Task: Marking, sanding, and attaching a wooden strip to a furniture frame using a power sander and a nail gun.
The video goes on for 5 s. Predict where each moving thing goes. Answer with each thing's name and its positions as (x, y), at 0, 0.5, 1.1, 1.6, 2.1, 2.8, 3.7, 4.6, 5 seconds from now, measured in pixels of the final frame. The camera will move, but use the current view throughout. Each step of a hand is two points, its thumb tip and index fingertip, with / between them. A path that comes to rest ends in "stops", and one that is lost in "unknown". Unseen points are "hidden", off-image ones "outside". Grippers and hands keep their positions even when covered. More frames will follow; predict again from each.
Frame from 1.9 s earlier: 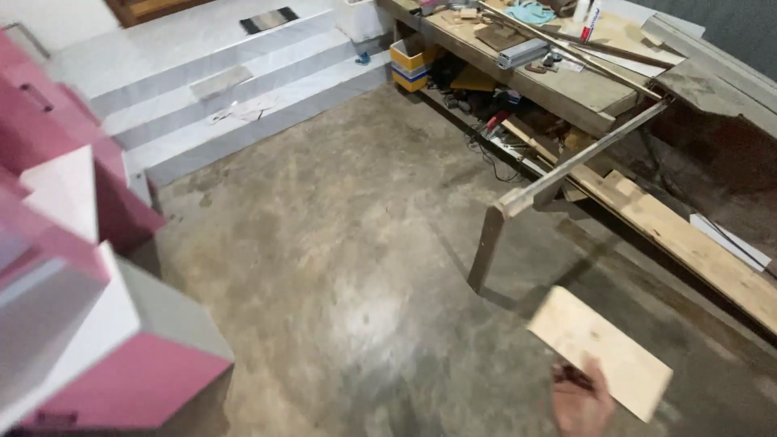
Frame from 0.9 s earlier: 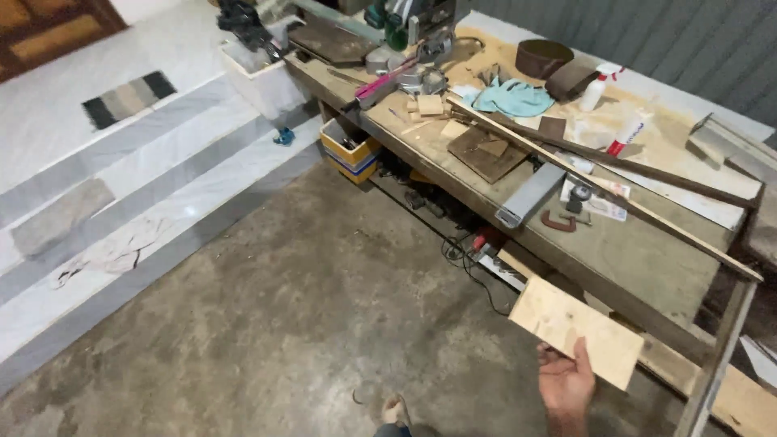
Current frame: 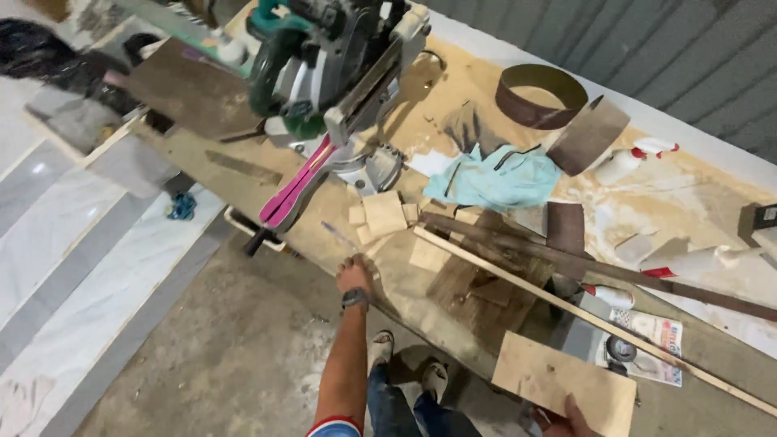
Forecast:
rectangular light wooden board: (565, 384) (499, 330) (505, 316) (485, 322) (457, 436) outside outside outside outside
long thin wooden strip: (386, 239) (395, 240) (398, 232) (381, 232) (388, 403) outside outside outside outside
left hand: (361, 264)/(359, 254) (376, 262)/(383, 261) (387, 239)/(387, 252) (371, 296)/(377, 305) outside outside outside outside outside
right hand: (571, 393)/(566, 386) (506, 331)/(517, 327) (516, 323)/(519, 307) (497, 337)/(469, 318) outside/(453, 421) outside outside outside outside

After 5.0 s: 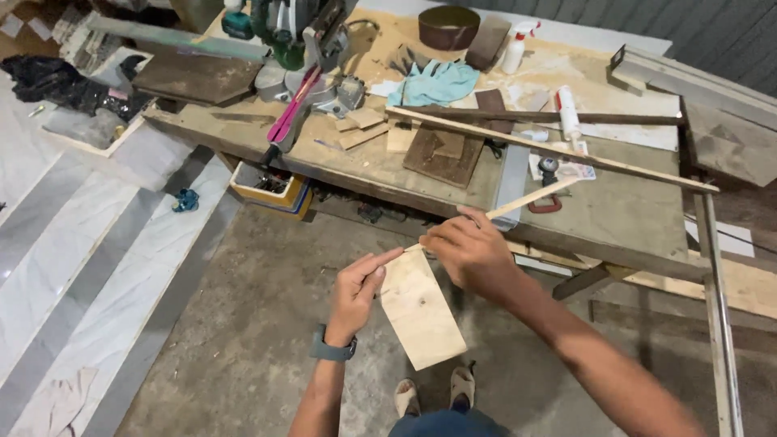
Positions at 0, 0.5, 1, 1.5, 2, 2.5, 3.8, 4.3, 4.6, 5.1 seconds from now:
rectangular light wooden board: (421, 310) (420, 380) (358, 392) (406, 379) (477, 349) (554, 324) (580, 308) (625, 291) (633, 297) (417, 306)
long thin wooden strip: (498, 212) (472, 268) (462, 249) (484, 278) (544, 288) (600, 267) (585, 269) (563, 207) stops
short thin wooden strip piece: hidden hidden hidden hidden hidden hidden (540, 247) (573, 235) (568, 236) (393, 239)
left hand: (379, 268)/(394, 253) (382, 325)/(399, 314) (334, 317)/(335, 331) (415, 306)/(412, 315) (480, 300)/(479, 295) (547, 283)/(538, 274) (541, 242)/(542, 243) (576, 230)/(577, 232) (587, 224)/(586, 223) (397, 236)/(400, 235)
right hand: (427, 249)/(423, 247) (415, 304)/(418, 306) (416, 272)/(414, 280) (431, 303)/(426, 304) (498, 304)/(489, 287) (557, 279)/(547, 266) (578, 222)/(572, 220) (564, 219)/(548, 218) (565, 246)/(548, 234) (395, 251)/(397, 252)

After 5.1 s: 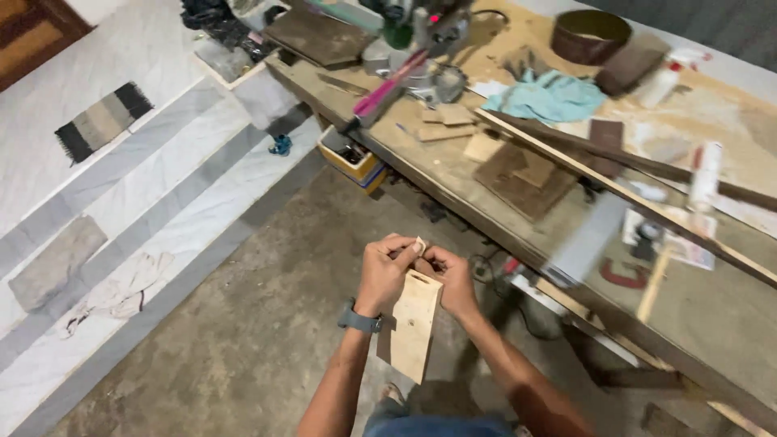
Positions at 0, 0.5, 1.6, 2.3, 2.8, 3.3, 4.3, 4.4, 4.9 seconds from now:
rectangular light wooden board: (409, 325) (334, 192) (325, 51) (335, 48) (337, 46) (338, 57) (336, 60) stops
short thin wooden strip piece: (420, 246) (363, 149) hidden (347, 76) (351, 85) stops
blue ballpoint pen: (408, 134) (408, 134) (424, 162) (351, 75) (356, 85) (355, 80) (361, 87) (360, 82) (356, 83)
left hand: (421, 245)/(426, 245) (360, 146)/(364, 147) (362, 60)/(361, 64) (349, 74)/(353, 74) (339, 63)/(341, 45) (342, 75)/(342, 55) (336, 75)/(340, 57) stops
right hand: (421, 258)/(423, 261) (367, 148)/(364, 145) (417, 183)/(426, 184) (350, 77)/(349, 85) (354, 90)/(352, 93) (354, 85)/(351, 88) stops

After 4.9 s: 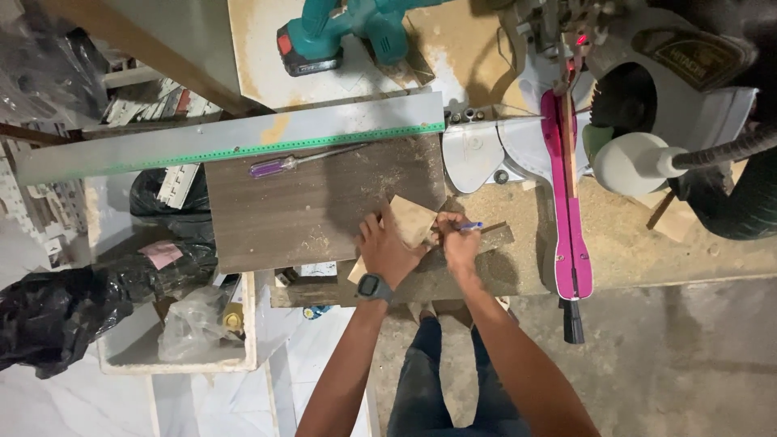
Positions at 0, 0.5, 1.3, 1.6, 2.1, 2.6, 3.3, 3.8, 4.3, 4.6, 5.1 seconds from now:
rectangular light wooden board: (401, 231) (401, 231) (396, 234) (393, 234) (396, 233) (403, 237) outside outside outside outside outside
short thin wooden strip piece: (433, 232) (415, 211) (412, 208) (408, 207) (412, 208) (419, 212) outside outside outside outside outside
blue ballpoint pen: (463, 227) (460, 232) (477, 245) (464, 257) (458, 263) (454, 223) outside outside outside outside outside
left hand: (425, 250)/(387, 207) (425, 241)/(388, 197) (421, 244)/(383, 197) (400, 235)/(380, 198) (406, 237)/(386, 202) (422, 248)/(394, 208) outside outside outside outside outside
right hand: (442, 219)/(439, 220) (437, 221)/(433, 222) (474, 223)/(450, 226) (451, 230)/(444, 229) (452, 236)/(442, 236) (446, 224)/(439, 229) outside outside outside outside outside

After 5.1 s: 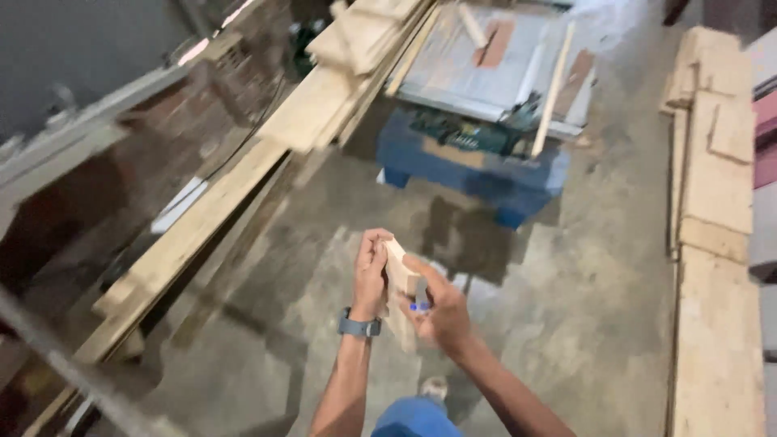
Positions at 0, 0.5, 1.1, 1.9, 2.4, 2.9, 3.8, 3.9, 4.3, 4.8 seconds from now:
rectangular light wooden board: (402, 291) (577, 131) (683, 7) outside outside outside outside outside outside outside
short thin wooden strip piece: (396, 248) (559, 99) outside outside outside outside hidden hidden hidden hidden
blue ballpoint pen: (419, 307) (599, 164) (696, 33) outside outside outside outside outside outside outside
left hand: (379, 241)/(387, 238) (555, 94)/(574, 85) outside outside outside outside outside outside outside outside
right hand: (397, 296)/(410, 260) (582, 179)/(602, 134) (684, 47)/(701, 2) outside outside outside outside outside outside outside

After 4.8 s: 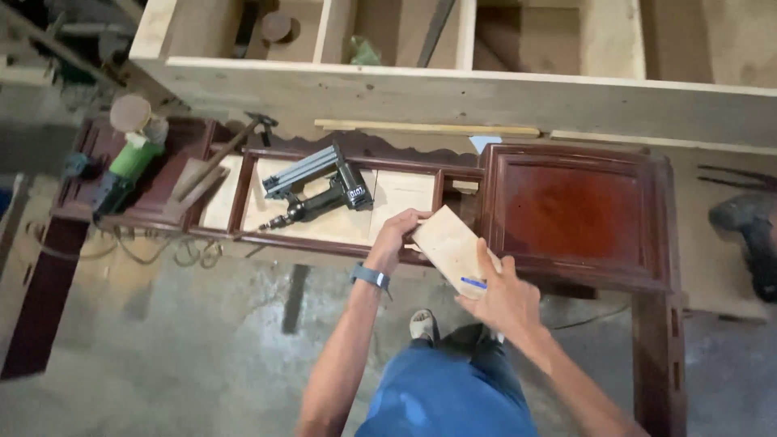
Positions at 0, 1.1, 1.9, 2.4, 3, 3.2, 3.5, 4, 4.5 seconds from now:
rectangular light wooden board: (456, 251) (424, 228) (414, 222) (422, 251) (380, 219) (390, 215) (392, 214) (389, 209) (389, 206)
short thin wooden strip piece: hidden (382, 228) (377, 244) (375, 226) (374, 202) (385, 198) stops
blue ballpoint pen: (474, 283) (456, 234) (441, 210) (448, 227) (403, 226) (416, 192) (395, 206) hidden hidden
left hand: (413, 220)/(427, 216) (391, 242)/(379, 228) (386, 246)/(362, 226) (377, 250)/(366, 247) (373, 219)/(362, 200) (378, 215)/(374, 197) (383, 209)/(377, 198) stops
right hand: (460, 303)/(481, 243) (463, 249)/(439, 198) (457, 221)/(411, 186) (469, 262)/(427, 233) (396, 256)/(392, 202) (408, 219)/(409, 196) (405, 220)/(393, 199) (394, 206)/(380, 186) (394, 199)/(383, 190)

